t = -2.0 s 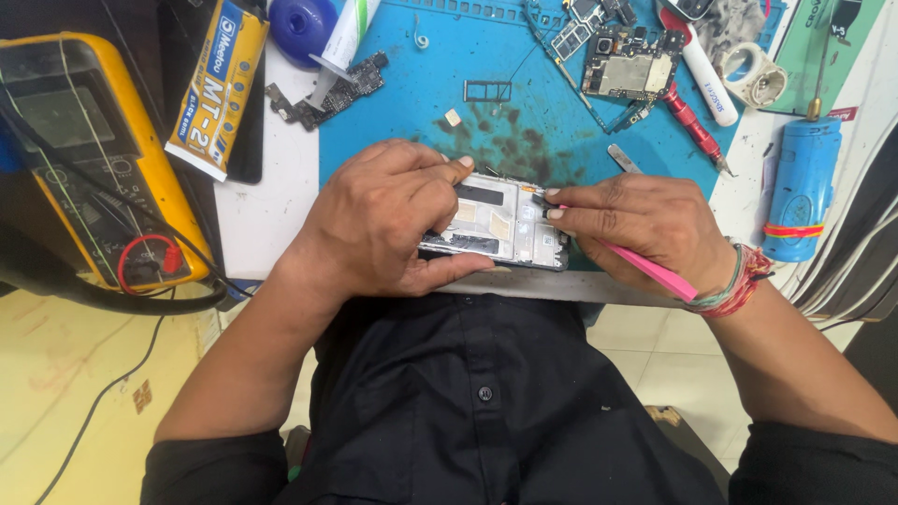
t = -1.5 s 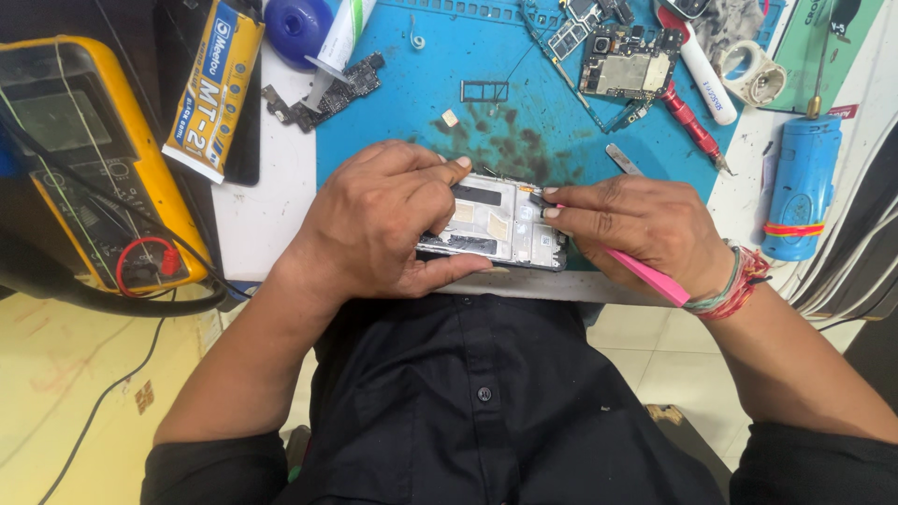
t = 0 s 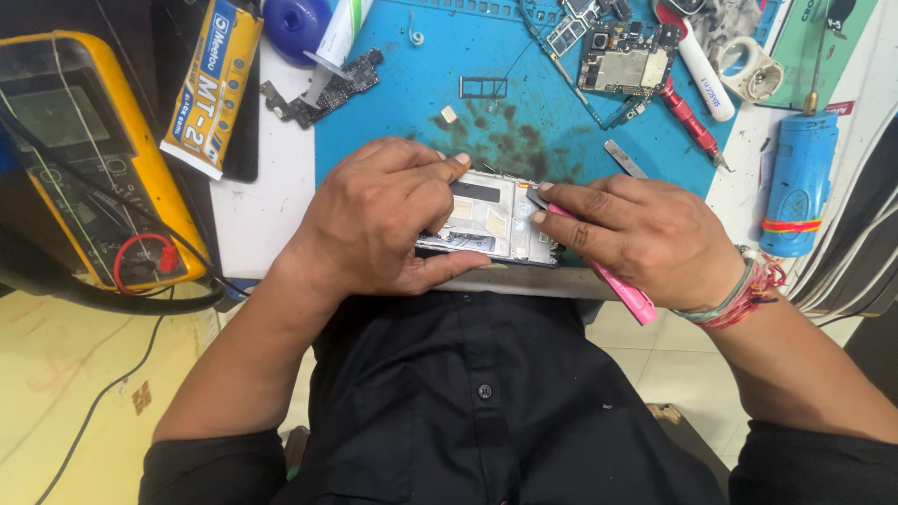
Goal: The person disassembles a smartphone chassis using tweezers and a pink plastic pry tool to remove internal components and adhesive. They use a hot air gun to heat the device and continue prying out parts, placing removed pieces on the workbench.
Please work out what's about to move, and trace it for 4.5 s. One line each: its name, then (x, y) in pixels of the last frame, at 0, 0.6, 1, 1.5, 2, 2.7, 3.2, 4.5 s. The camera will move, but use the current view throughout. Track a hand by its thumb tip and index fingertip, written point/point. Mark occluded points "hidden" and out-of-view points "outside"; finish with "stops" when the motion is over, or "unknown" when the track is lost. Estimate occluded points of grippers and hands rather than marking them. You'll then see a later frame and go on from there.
pink pry tool: (600, 267) (623, 233) (635, 216) (632, 225) (635, 221) (616, 252) (620, 236) (592, 273)
right hand: (570, 239)/(535, 215) (566, 216)/(553, 188) (567, 211)/(560, 185) (573, 221)/(556, 195) (575, 217)/(558, 197) (580, 230)/(547, 209) (563, 211)/(546, 186) (555, 239)/(539, 218)

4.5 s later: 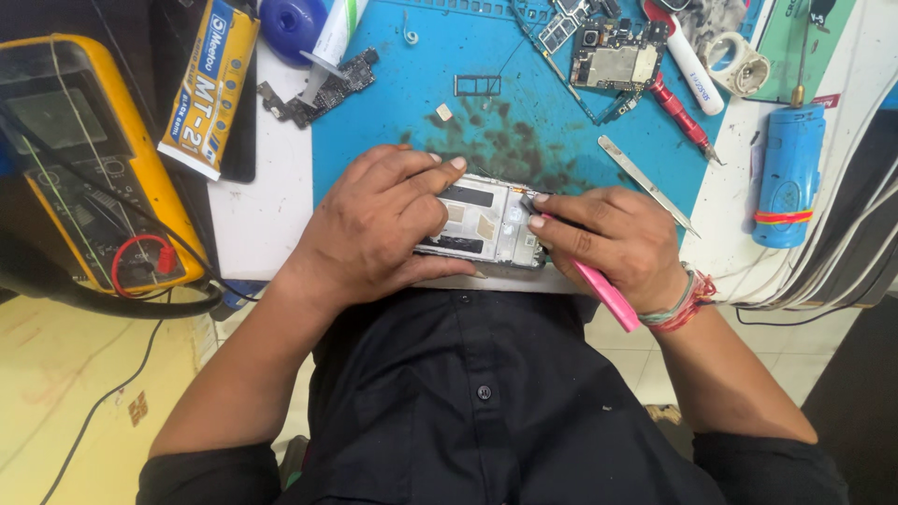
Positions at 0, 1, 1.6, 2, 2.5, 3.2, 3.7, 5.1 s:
smartphone chassis: (456, 217) (473, 213) (479, 202) stops
pink pry tool: (586, 271) (596, 205) hidden hidden hidden hidden hidden hidden
left hand: (468, 270)/(430, 220) (476, 260)/(449, 223) (500, 264)/(458, 199) stops
right hand: (550, 238)/(533, 218) (596, 222)/(619, 174) (531, 170)/(530, 151) (523, 167)/(525, 151) (516, 164)/(516, 150) (511, 164)/(512, 157) (509, 167)/(511, 157) (518, 172)/(511, 153)

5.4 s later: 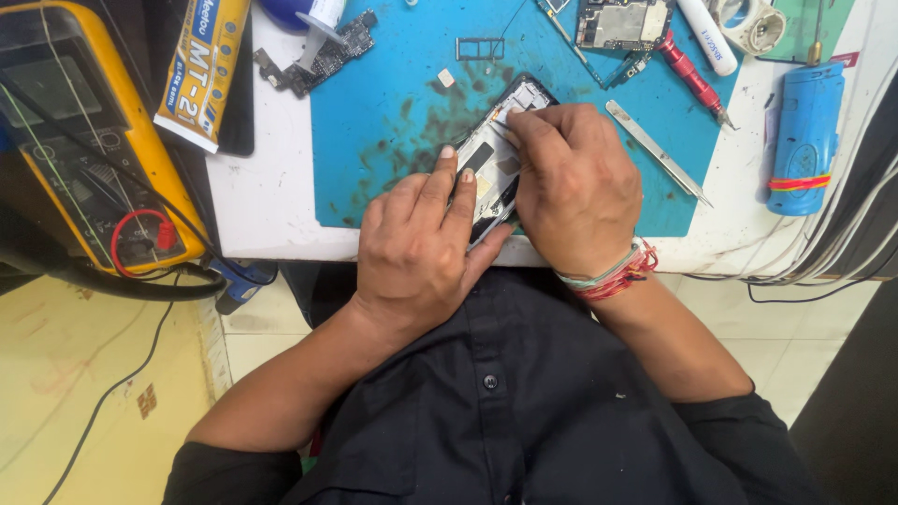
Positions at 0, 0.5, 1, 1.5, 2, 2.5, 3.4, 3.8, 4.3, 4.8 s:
smartphone chassis: (483, 168) (482, 168) (483, 168) (483, 166) (481, 167) (472, 190) (474, 202) (468, 210) stops
pink pry tool: hidden hidden hidden hidden hidden (551, 171) (733, 76) stops
metal tweezers: (658, 151) (658, 151) (658, 151) (658, 151) (658, 151) (661, 155) (666, 161) (719, 163) (615, 217) (612, 224)
left hand: (502, 228)/(465, 170) (502, 233)/(466, 172) (502, 232)/(466, 171) (502, 230)/(467, 170) (502, 230)/(465, 171) (479, 248)/(456, 197) (458, 245)/(456, 194) (473, 266)/(456, 200) stops
right hand: (529, 146)/(512, 116) (534, 146)/(515, 115) (526, 141)/(516, 117) (525, 135)/(521, 115) (526, 131)/(528, 117) (532, 162)/(518, 117) (659, 169)/(670, 157) (655, 162)/(666, 152) (569, 211)/(585, 196) (560, 213)/(577, 203)

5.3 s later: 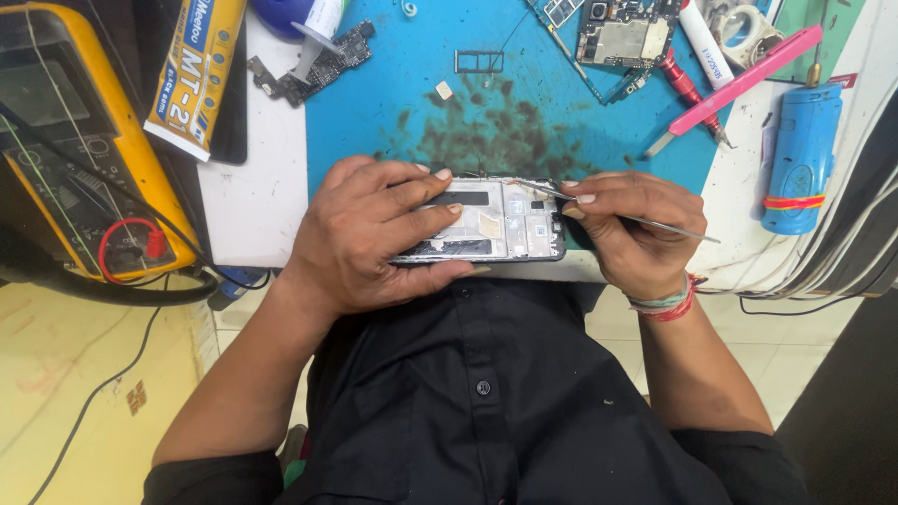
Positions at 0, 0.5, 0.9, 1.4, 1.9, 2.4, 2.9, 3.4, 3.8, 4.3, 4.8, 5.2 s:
metal tweezers: (617, 212) (620, 207) (621, 199) (633, 175) (638, 188) (620, 224) (591, 222) (586, 228) (585, 222) (622, 210) (663, 205) (730, 161)
thin flex cable strip: hidden hidden hidden hidden hidden hidden hidden hidden hidden (526, 158) (576, 127) (621, 116)
left hand: (468, 270)/(451, 210) (472, 273)/(450, 213) (469, 271)/(451, 212) (464, 282)/(453, 211) (467, 282)/(453, 210) (466, 263)/(449, 205) (468, 263)/(439, 217) (468, 267)/(432, 227) stops
right hand: (573, 201)/(585, 199) (574, 197)/(584, 192) (572, 192)/(585, 186) (586, 176)/(603, 163) (606, 188)/(613, 174) (571, 203)/(584, 184) (526, 206)/(534, 181) (527, 199)/(531, 182) (530, 189)/(538, 182) (561, 170)/(571, 165) (605, 152)/(616, 145) (698, 142)/(693, 131)

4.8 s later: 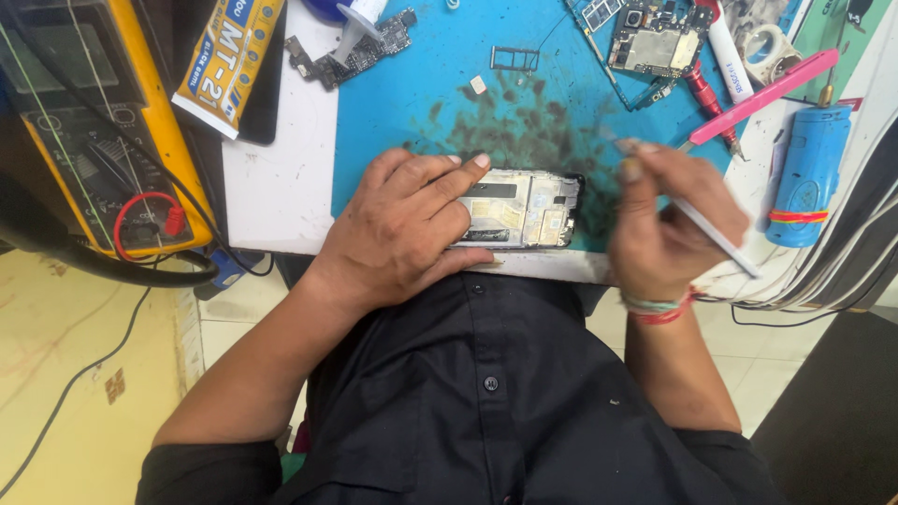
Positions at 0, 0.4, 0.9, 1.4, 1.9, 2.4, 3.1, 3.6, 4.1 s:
metal tweezers: (688, 209) (751, 169) (717, 148) (747, 166) (632, 132) (633, 135) (636, 124) (623, 121) (628, 113)
thin flex cable strip: (606, 129) (650, 120) (613, 118) (587, 117) stops
left hand: (486, 262)/(451, 221) (486, 259)/(454, 221) (489, 256)/(468, 205) (490, 257)/(481, 184) (486, 253)/(478, 183) (572, 261)/(573, 157) (601, 251)/(578, 139) (597, 235)/(576, 143) (592, 229)/(575, 144)
right hand: (631, 155)/(643, 148) (722, 150)/(715, 139) (683, 133)/(672, 119) (703, 133)/(696, 126) (590, 138)/(624, 143) (587, 142)/(618, 144) (597, 133)/(618, 123) (594, 133)/(611, 120) (597, 127)/(619, 118)

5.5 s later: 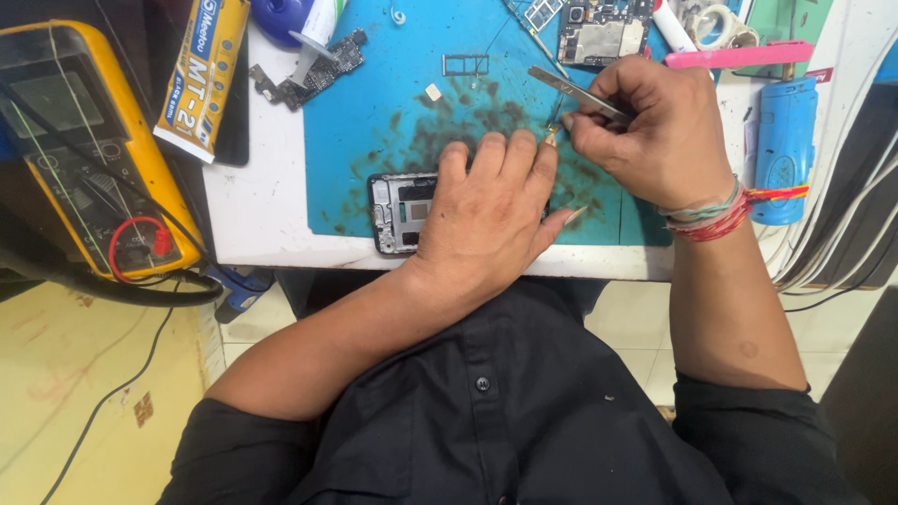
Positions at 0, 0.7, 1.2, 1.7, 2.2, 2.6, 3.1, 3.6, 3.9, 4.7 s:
metal tweezers: (600, 105) (600, 106) (600, 106) (603, 104) (607, 107) (606, 110) (606, 115) (598, 112) (629, 83) (606, 116)
left hand: (567, 215)/(543, 140) (561, 210)/(545, 136) (556, 207)/(544, 134) (555, 204)/(545, 134) (558, 233)/(541, 152) (563, 234)/(549, 144) (568, 236)/(546, 143) (566, 218)/(548, 133) (567, 234)/(547, 142) (567, 223)/(549, 138)
right hand: (574, 118)/(602, 114) (576, 117)/(604, 118) (573, 117)/(605, 115) (569, 116)/(608, 119) (569, 120)/(607, 120) (566, 125)/(600, 124) (567, 129)/(602, 123) (570, 116)/(605, 118) (621, 99)/(627, 82) (562, 119)/(597, 112)

